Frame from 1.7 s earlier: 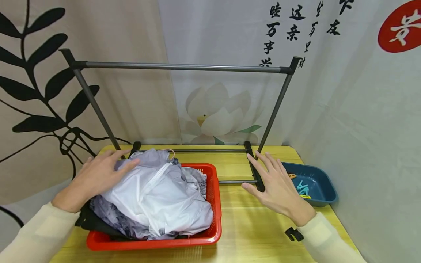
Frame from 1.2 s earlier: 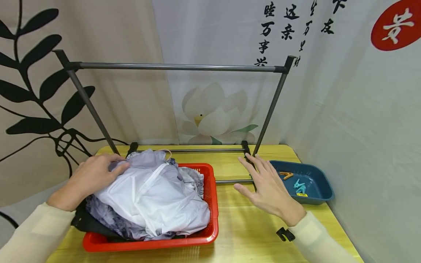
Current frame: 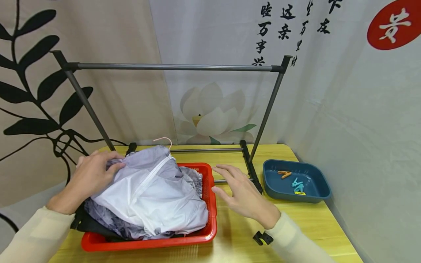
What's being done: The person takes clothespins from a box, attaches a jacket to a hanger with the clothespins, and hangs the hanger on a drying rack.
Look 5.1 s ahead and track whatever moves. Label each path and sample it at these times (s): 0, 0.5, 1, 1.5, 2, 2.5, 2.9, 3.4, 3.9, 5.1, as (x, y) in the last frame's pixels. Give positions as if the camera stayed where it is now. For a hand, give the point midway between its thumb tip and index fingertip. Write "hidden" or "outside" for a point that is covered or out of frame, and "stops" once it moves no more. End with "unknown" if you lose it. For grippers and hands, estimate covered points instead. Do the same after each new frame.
lavender and white jacket on a pink hanger: (152, 191) (152, 188) (152, 188) (153, 184) (157, 182) (164, 182) (170, 183) (170, 183) (173, 183) (174, 180)
left hand: (122, 162) (121, 158) (118, 157) (112, 152) (116, 150) (129, 148) (135, 149) (138, 150) (142, 150) (131, 153)
right hand: (209, 178) (199, 181) (195, 183) (193, 189) (203, 188) (212, 187) (214, 186) (215, 184) (214, 181) (225, 177)

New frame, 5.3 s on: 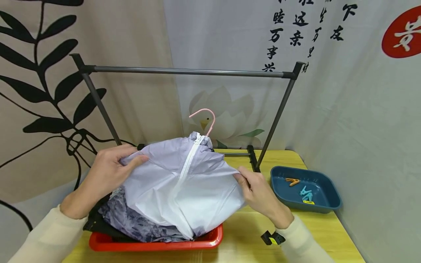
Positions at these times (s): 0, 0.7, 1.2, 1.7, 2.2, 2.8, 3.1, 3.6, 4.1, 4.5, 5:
left hand: (140, 162) (140, 161) (140, 165) (137, 165) (135, 163) (132, 165) (132, 166) (131, 167) stops
right hand: (233, 180) (235, 177) (241, 175) (242, 174) (253, 170) (277, 170) (280, 178) (284, 182) (284, 186) (285, 187) (287, 189)

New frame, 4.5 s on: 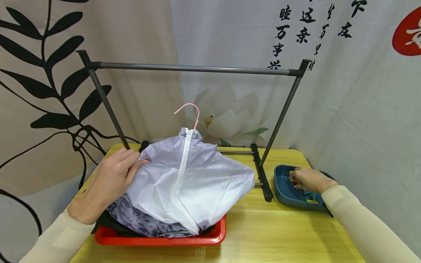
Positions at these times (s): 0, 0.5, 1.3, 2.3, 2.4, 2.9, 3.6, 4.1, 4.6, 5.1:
orange clothespin: (294, 180) (295, 179) (294, 178) (282, 172) (281, 172) (274, 170) (257, 165) (250, 164) (241, 161) (235, 158)
right hand: (289, 186) (290, 187) (286, 180) (276, 172) (274, 172) (266, 171) (251, 165) (246, 166) (236, 164) (229, 160)

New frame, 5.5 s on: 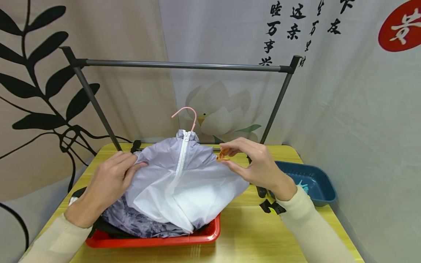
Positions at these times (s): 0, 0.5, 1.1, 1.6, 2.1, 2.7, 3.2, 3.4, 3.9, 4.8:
orange clothespin: (223, 155) (216, 154) (208, 153) (201, 151) (186, 149) (170, 150) (159, 152) (157, 153) (152, 152) (149, 158)
right hand: (218, 157) (212, 154) (204, 153) (197, 152) (182, 148) (165, 150) (154, 153) (151, 154) (146, 153) (148, 159)

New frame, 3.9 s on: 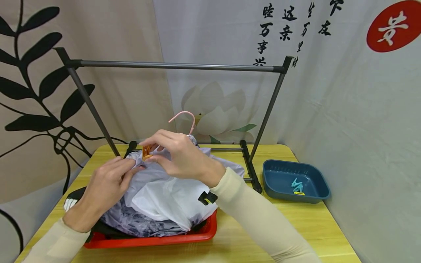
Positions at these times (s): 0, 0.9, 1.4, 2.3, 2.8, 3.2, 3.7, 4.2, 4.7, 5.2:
orange clothespin: (147, 152) (145, 158) (142, 156) (141, 156) (139, 155) (137, 155) (137, 155) (134, 155) (131, 155) (130, 156)
left hand: (134, 170) (135, 169) (134, 170) (135, 167) (132, 168) (128, 166) (129, 167) (127, 166) (125, 169) (125, 169)
right hand: (141, 153) (144, 159) (136, 156) (144, 161) (152, 166) (167, 168) (191, 165) (211, 160) (228, 158) (243, 156)

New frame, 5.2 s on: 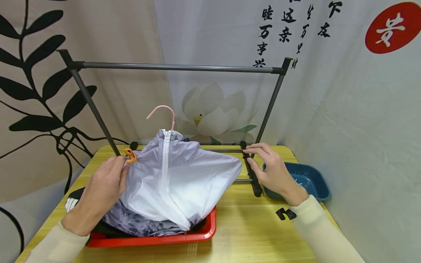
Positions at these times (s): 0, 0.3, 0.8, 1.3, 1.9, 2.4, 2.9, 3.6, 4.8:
yellow clothespin: (298, 192) (298, 192) (298, 192) (298, 192) (298, 192) (298, 192) (298, 192) (296, 188) (285, 169)
right hand: (243, 156) (247, 156) (254, 156) (262, 155) (268, 159) (276, 170) (289, 183) (295, 187) (278, 174)

